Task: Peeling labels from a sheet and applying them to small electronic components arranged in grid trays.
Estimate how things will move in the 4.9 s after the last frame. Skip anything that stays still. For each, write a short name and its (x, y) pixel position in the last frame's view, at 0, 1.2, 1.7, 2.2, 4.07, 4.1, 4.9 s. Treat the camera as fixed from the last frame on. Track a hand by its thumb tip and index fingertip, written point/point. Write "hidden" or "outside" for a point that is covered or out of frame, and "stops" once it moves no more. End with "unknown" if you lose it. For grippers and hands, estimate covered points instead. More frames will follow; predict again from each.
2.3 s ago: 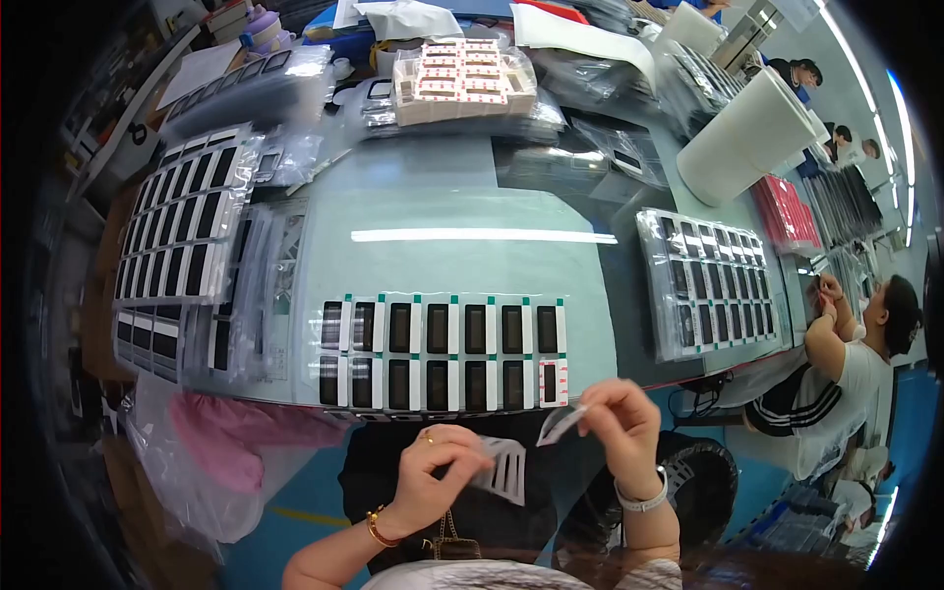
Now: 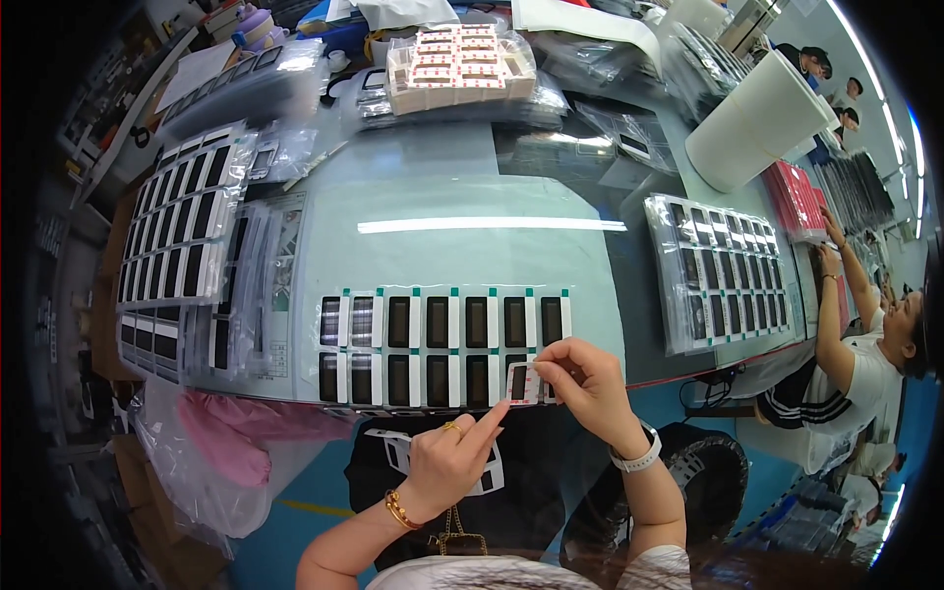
white label backing sheet: (443, 460) (436, 456) (439, 463) (442, 470) (476, 485) (478, 485) (468, 459)
red-and-white frame label: hidden hidden hidden hidden (500, 472) (502, 470) (485, 459)
left hand: (494, 430)/(507, 401) (487, 426)/(510, 402) (492, 428)/(511, 402) (504, 434)/(513, 392) (482, 474)/(482, 469) (485, 476)/(484, 469) (471, 471)/(480, 445)
right hand: (539, 364)/(541, 361) (540, 359)/(546, 353) (555, 374)/(524, 348) (566, 429)/(531, 412) (498, 450)/(490, 443) (502, 448)/(493, 436) (512, 474)/(504, 465)

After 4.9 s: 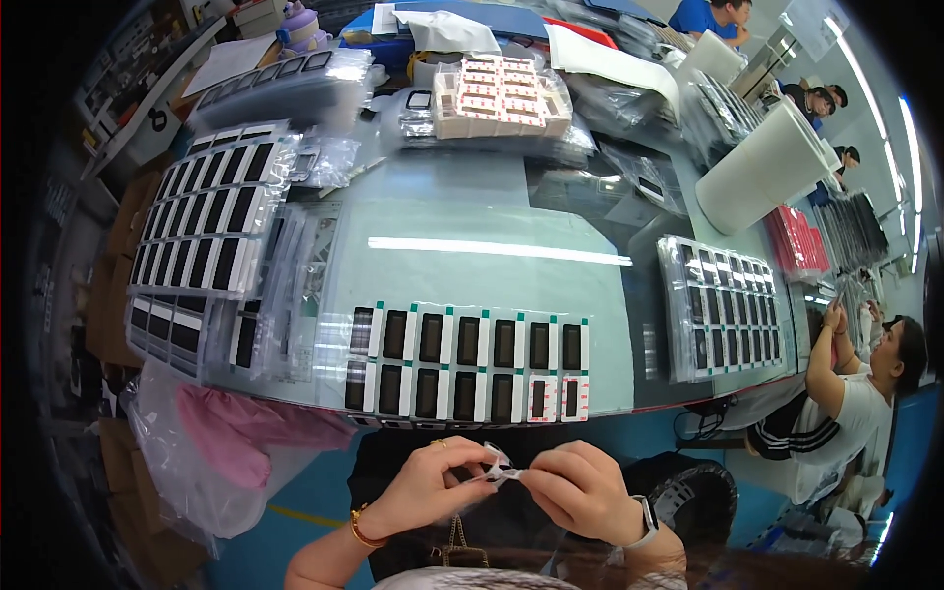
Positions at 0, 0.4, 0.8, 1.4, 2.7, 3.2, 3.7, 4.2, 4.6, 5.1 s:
white label backing sheet: (484, 472) (458, 489) (438, 491) (429, 480) (446, 478) (456, 486) (452, 482) (456, 490) (473, 503) (479, 514)
red-and-white frame label: (503, 472) (517, 410) (507, 405) (504, 401) stops
red-and-white frame label: hidden hidden hidden hidden hidden hidden hidden hidden (480, 488) (499, 491)
left hand: (486, 483)/(496, 459) (476, 466)/(473, 463) (478, 455)/(479, 447) (470, 450)/(488, 424) (465, 446)/(493, 420) (488, 448)/(507, 421) (484, 442)/(493, 409) (493, 427)/(495, 381) (487, 445)/(487, 408) (481, 486)/(489, 480)
right hand: (529, 486)/(525, 476) (540, 395)/(539, 395) (528, 390)/(526, 389) (526, 390)/(524, 389) (526, 389)/(522, 387) (528, 391)/(528, 386) (523, 384)/(529, 377) (537, 381)/(530, 366) (517, 466)/(511, 462) (515, 460)/(511, 451)

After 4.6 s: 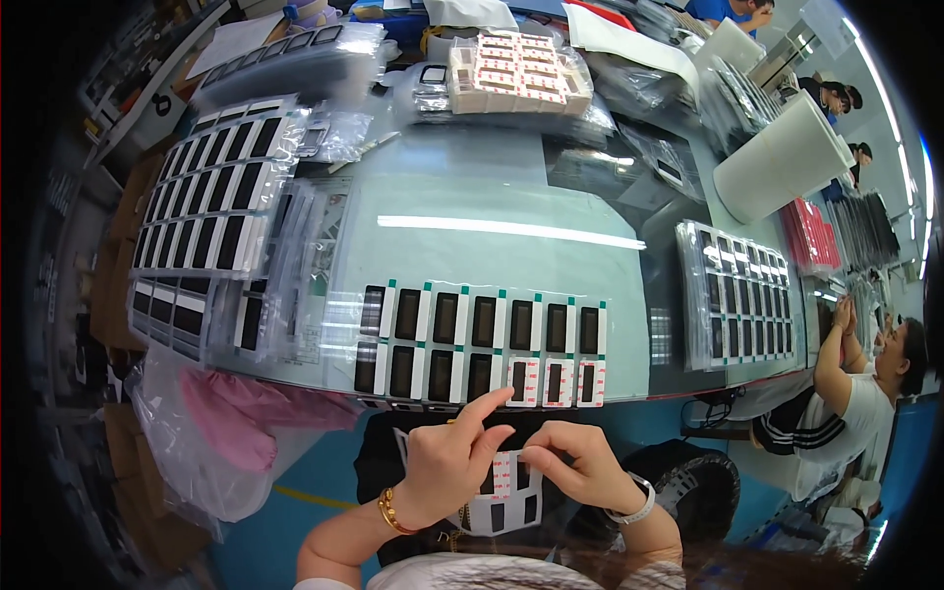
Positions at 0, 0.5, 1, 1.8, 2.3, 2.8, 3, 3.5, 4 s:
white label backing sheet: (487, 490) (493, 501) (463, 497) (448, 473) (447, 469) (445, 469) (445, 472) (443, 479) (447, 482)
red-and-white frame label: (496, 475) (514, 478) (502, 401) (492, 383) (490, 384) (488, 381) stops
left hand: (504, 430)/(505, 392) (496, 472)/(504, 466) (464, 445)/(457, 445) (458, 429)/(470, 406) (462, 428)/(476, 403) (464, 425)/(475, 399) (467, 422)/(475, 390) (471, 420)/(478, 376) (473, 424)/(476, 387)
right hand: (533, 452)/(527, 448) (531, 446)/(527, 437) (526, 391)/(522, 389) (511, 370)/(508, 371) (509, 374)/(506, 372) (508, 370)/(510, 364) (506, 367)/(510, 362) (514, 383)/(499, 354) (500, 458)/(492, 420)

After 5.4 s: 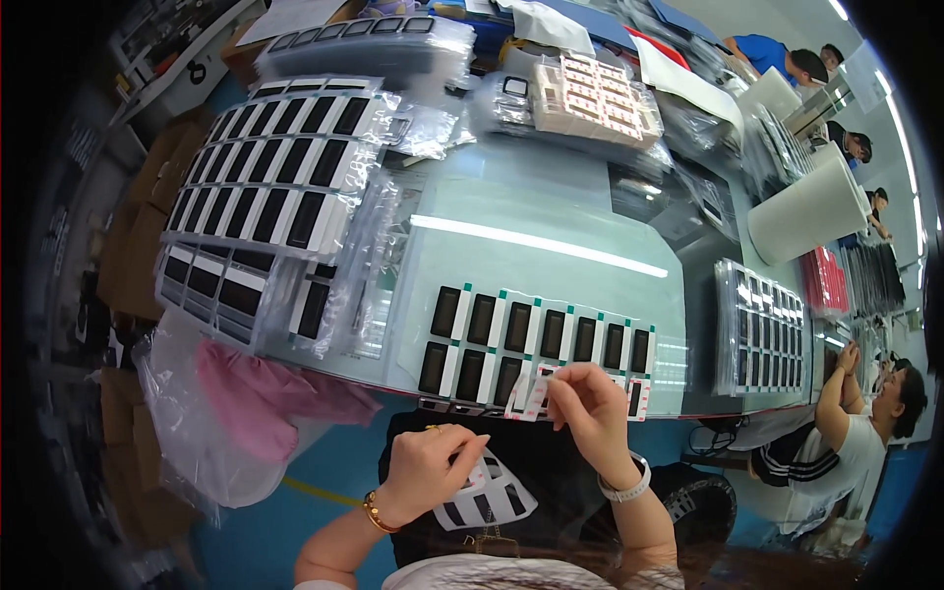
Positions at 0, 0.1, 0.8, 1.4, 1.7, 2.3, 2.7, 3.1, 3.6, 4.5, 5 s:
white label backing sheet: (484, 493) (483, 482) (482, 466) (484, 464) (481, 466) (481, 467) (504, 497) (501, 494) (466, 481) (456, 456) (457, 454)
red-and-white frame label: (527, 398) (522, 388) (518, 389) stops
red-and-white frame label: hidden hidden hidden hidden hidden hidden hidden (492, 481) (476, 451) (483, 381) (478, 381)
left hand: (480, 438)/(474, 442) (487, 433)/(479, 434) (492, 430)/(495, 411) (493, 425)/(504, 401) (492, 423)/(499, 396) (497, 425)/(500, 394) (509, 469)/(507, 424) (485, 484)/(487, 481) (443, 427)/(443, 430) (455, 426)/(462, 410) (453, 423)/(467, 398)
right hand: (553, 388)/(551, 386) (548, 378)/(546, 376) (541, 377)/(540, 375) (540, 377)/(543, 375) (540, 371)/(544, 368) (535, 415)/(532, 383) (508, 461)/(495, 451) (501, 469)/(495, 462) (507, 441)/(508, 433) (507, 377)/(506, 373) (504, 376)/(505, 374)

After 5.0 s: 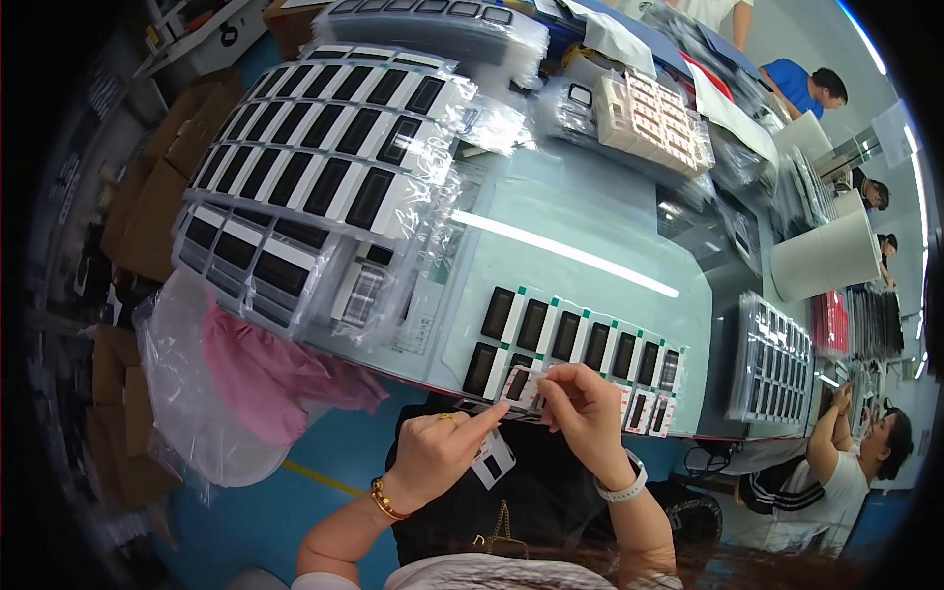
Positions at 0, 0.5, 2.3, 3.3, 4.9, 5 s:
white label backing sheet: (487, 457) (491, 460) hidden (469, 467) (445, 454) (446, 454)
red-and-white frame label: hidden hidden hidden (543, 432) (490, 375) (490, 374)
left hand: (484, 425)/(503, 402) (495, 424)/(507, 396) (494, 460)/(498, 457) (437, 430)/(443, 430) (458, 413)/(464, 393) (458, 413)/(465, 392)
right hand: (541, 383)/(542, 381) (544, 379)/(549, 372) (578, 515)/(593, 510) (580, 428)/(579, 418) (512, 359)/(508, 356) (512, 360)/(507, 357)

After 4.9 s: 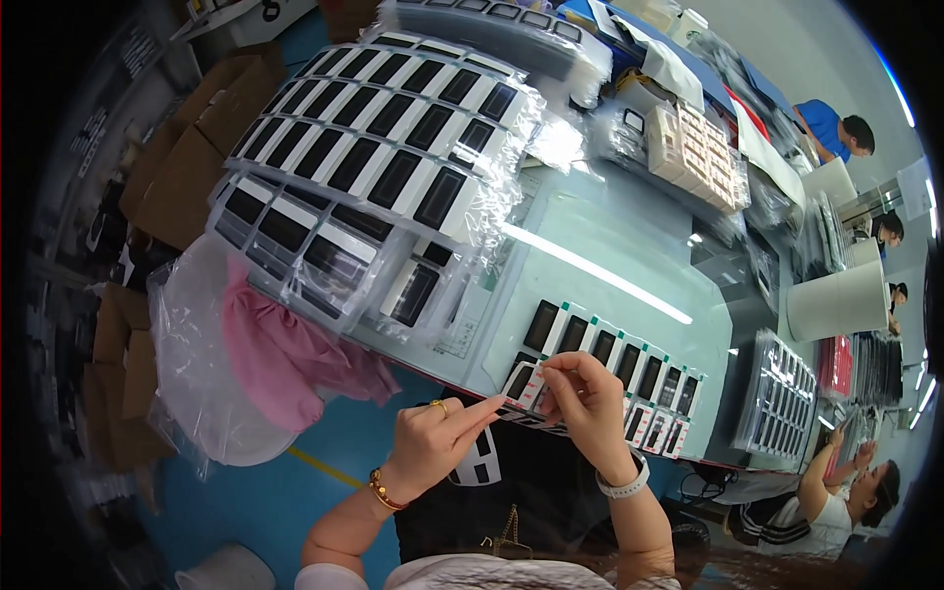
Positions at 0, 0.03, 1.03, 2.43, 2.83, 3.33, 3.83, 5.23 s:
white label backing sheet: (472, 457) (473, 457) (479, 461) (548, 549) (685, 529) hidden hidden hidden
red-and-white frame label: (524, 383) (525, 383) (524, 383) (505, 374) stops
full sheet of red-and-white labels: hidden hidden hidden hidden (732, 159) (732, 159) (712, 145) (647, 526)
left hand: (488, 418)/(498, 399) (488, 418)/(499, 398) (504, 424)/(516, 405) (590, 512)/(605, 509) (608, 447)/(597, 440) (501, 338)/(500, 339) (496, 347)/(498, 353) (648, 476)/(650, 478)
right hand: (549, 371)/(544, 368) (548, 371)/(544, 368) (549, 372)/(550, 363) (542, 534)/(527, 494) (698, 534)/(699, 533) (746, 359)/(753, 344) (691, 179)/(689, 179) (642, 463)/(626, 470)

